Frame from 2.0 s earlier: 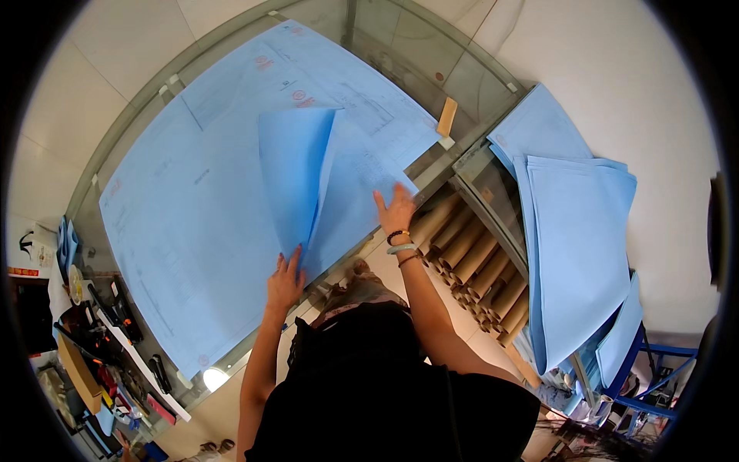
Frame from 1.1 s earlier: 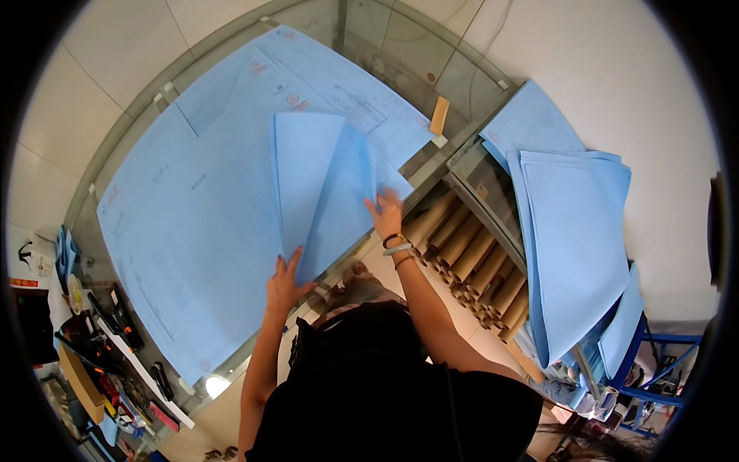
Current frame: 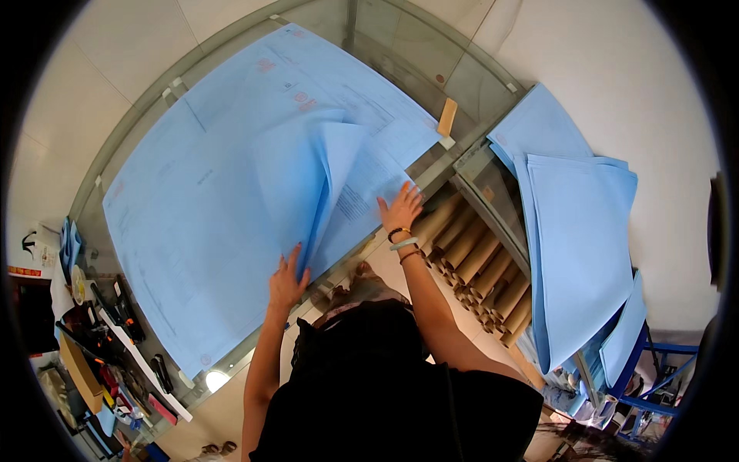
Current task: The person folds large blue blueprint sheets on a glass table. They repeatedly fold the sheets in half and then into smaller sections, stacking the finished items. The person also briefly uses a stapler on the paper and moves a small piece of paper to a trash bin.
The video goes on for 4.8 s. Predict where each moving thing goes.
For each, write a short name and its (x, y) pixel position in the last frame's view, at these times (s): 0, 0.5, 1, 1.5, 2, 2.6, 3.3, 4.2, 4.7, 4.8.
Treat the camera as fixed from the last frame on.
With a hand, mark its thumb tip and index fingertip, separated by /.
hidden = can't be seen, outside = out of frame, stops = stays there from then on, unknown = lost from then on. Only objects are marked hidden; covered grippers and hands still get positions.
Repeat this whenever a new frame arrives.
large blue blueprint sheets: (268, 201) (266, 200) (268, 202) (264, 200) (255, 209) (265, 222) (278, 187) (571, 185) (543, 208) (550, 215)
left hand: (307, 269)/(296, 244) (302, 270)/(295, 247) (316, 283)/(298, 251) (316, 284)/(299, 253) (228, 330)/(209, 331) (228, 354)/(231, 357) (208, 320)/(205, 316) (500, 156)/(495, 150) (441, 163)/(433, 143) (403, 175)/(400, 155)
right hand: (380, 195)/(400, 183) (347, 207)/(341, 209) (420, 187)/(413, 196) (353, 217)/(348, 216) (357, 215)/(354, 220) (386, 206)/(385, 200) (383, 175)/(386, 169) (593, 332)/(591, 330) (562, 324)/(555, 323) (568, 334)/(559, 334)

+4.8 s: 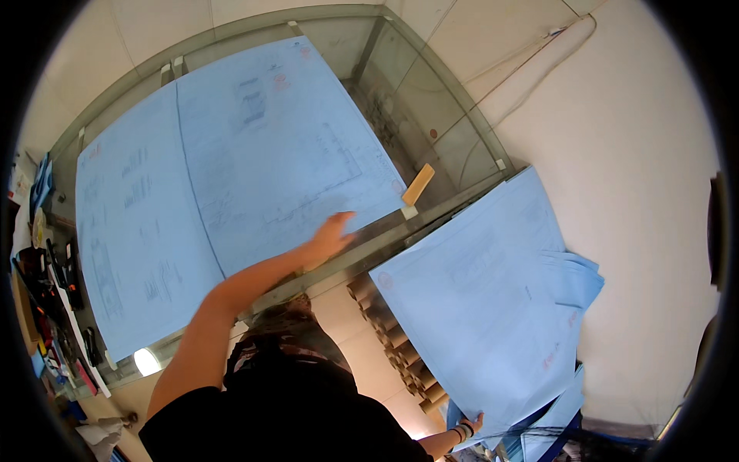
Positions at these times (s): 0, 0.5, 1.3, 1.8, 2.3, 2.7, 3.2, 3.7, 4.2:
large blue blueprint sheets: (491, 310) (456, 304) stops
left hand: (351, 234)/(353, 213) (223, 313)/(203, 284) (216, 308)/(200, 286) (151, 282)/(155, 289) (146, 288)/(152, 288) (146, 290)/(150, 287) (157, 293)/(164, 298) (158, 294)/(163, 291) (152, 294)/(159, 293)
right hand: (485, 413)/(476, 411) (482, 337)/(494, 335) (211, 276)/(214, 273) (212, 235)/(220, 227) (209, 231)/(210, 233) (194, 248)/(202, 242) (192, 230)/(206, 222) (191, 228)/(201, 216) (182, 233)/(188, 227)

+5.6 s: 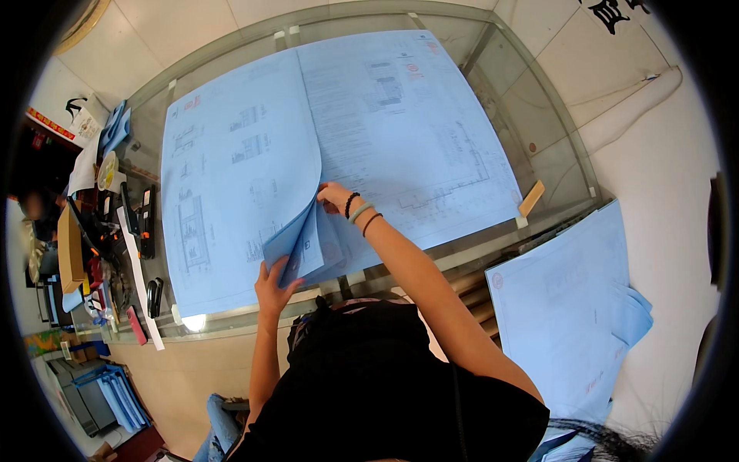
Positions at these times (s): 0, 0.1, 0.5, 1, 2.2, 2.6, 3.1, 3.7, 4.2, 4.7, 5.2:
stack of blue blueprint sheets with small drawings: (239, 176) (237, 178) (238, 177) (236, 178) (231, 172) (249, 195) (298, 201) (331, 168) (309, 171) (308, 171) (314, 169)
left hand: (292, 274)/(285, 258) (298, 278)/(290, 259) (266, 257)/(257, 248) (264, 257)/(256, 247) (243, 275)/(242, 262) (227, 336)/(224, 329) (260, 337)/(262, 324) (216, 274)/(229, 258) (166, 270)/(169, 266) (163, 263)/(166, 257) (385, 270)/(394, 241)
right hand: (316, 197)/(314, 193) (312, 196)/(309, 191) (334, 202)/(338, 189) (327, 195)/(328, 198) (323, 161)/(313, 184) (323, 144)/(319, 159) (387, 165)/(386, 166) (439, 208)/(439, 209) (359, 259)/(352, 259) (410, 257)/(424, 250) (409, 244)/(439, 231)

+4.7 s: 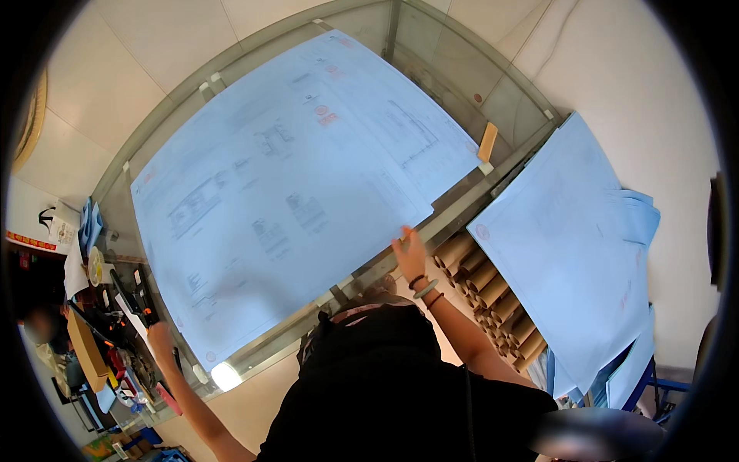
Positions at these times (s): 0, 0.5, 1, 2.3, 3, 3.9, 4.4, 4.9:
stack of blue blueprint sheets with small drawings: (268, 196) (273, 193) (273, 192) (275, 189) (272, 192) (227, 195) (229, 194) (176, 172)
single blue blueprint sheet with bold lettering: hidden hidden hidden (394, 201) (378, 173) (480, 187) (382, 185) (356, 171)
left hand: (171, 327)/(172, 320) (372, 263)/(369, 232) (354, 244)/(352, 221) (361, 245)/(365, 226) (323, 222)/(339, 193) (186, 219)/(173, 191) (187, 217)/(173, 190) (130, 189)/(116, 155)
right hand: (391, 242)/(402, 231) (387, 230)/(411, 208) (394, 226)/(422, 209) (393, 225)/(415, 208) (363, 191)/(367, 188) (547, 232)/(537, 217) (481, 212)/(465, 212) (419, 216)/(418, 206)

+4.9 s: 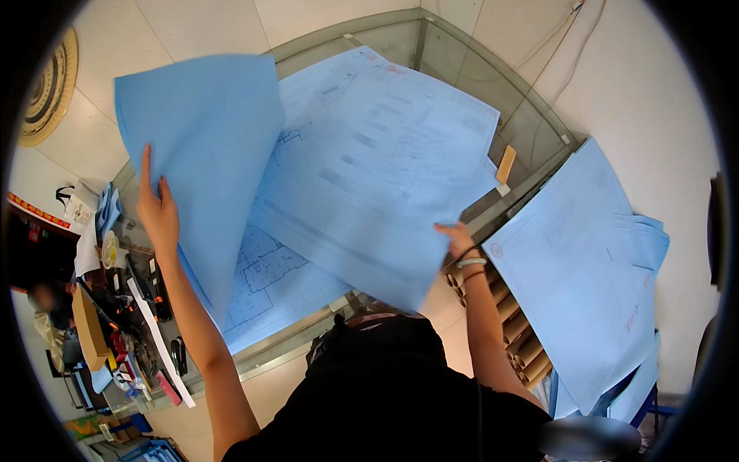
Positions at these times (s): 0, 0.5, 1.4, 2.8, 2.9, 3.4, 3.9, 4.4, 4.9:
stack of blue blueprint sheets with small drawings: (208, 167) (287, 206) (293, 202) (290, 204) (288, 205) (294, 198) stops
single blue blueprint sheet with bold lettering: (375, 185) (398, 234) hidden hidden hidden hidden hidden hidden hidden
left hand: (160, 178)/(150, 143) (327, 192)/(353, 164) (372, 260)/(395, 250) (375, 264)/(394, 248) (376, 264)/(393, 245) (371, 254)/(384, 231) (373, 255)/(377, 233) (379, 255)/(384, 237) (376, 257)/(383, 237)
right hand: (434, 231)/(433, 221) (385, 243)/(380, 240) (393, 249)/(389, 247) (390, 248)/(388, 247) (388, 249)/(389, 247) (410, 236)/(440, 223) (410, 231)/(434, 221) (411, 235)/(429, 224) (399, 242)/(419, 224)

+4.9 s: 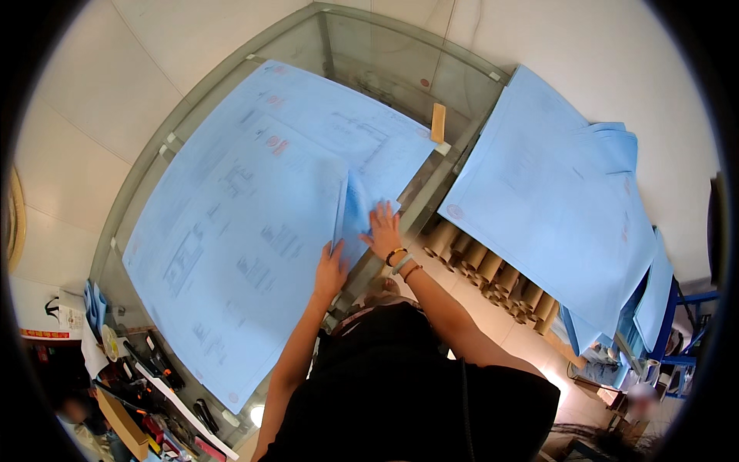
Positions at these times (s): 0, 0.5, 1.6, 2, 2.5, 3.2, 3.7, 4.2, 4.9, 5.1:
left hand: (341, 260)/(340, 239) (341, 257)/(339, 236) (339, 256)/(335, 235) (337, 257)/(333, 235) (340, 258)/(336, 237) (337, 256)/(337, 236) (335, 257)/(339, 238) (337, 254)/(328, 233) stops
right hand: (359, 238)/(373, 213) (356, 238)/(362, 223) (365, 217)/(382, 202) (364, 225)/(374, 210) (369, 222)/(386, 209) (361, 222)/(370, 216) (366, 231)/(382, 204) (335, 239)/(335, 222) (330, 239)/(334, 218) (343, 235)/(354, 213)

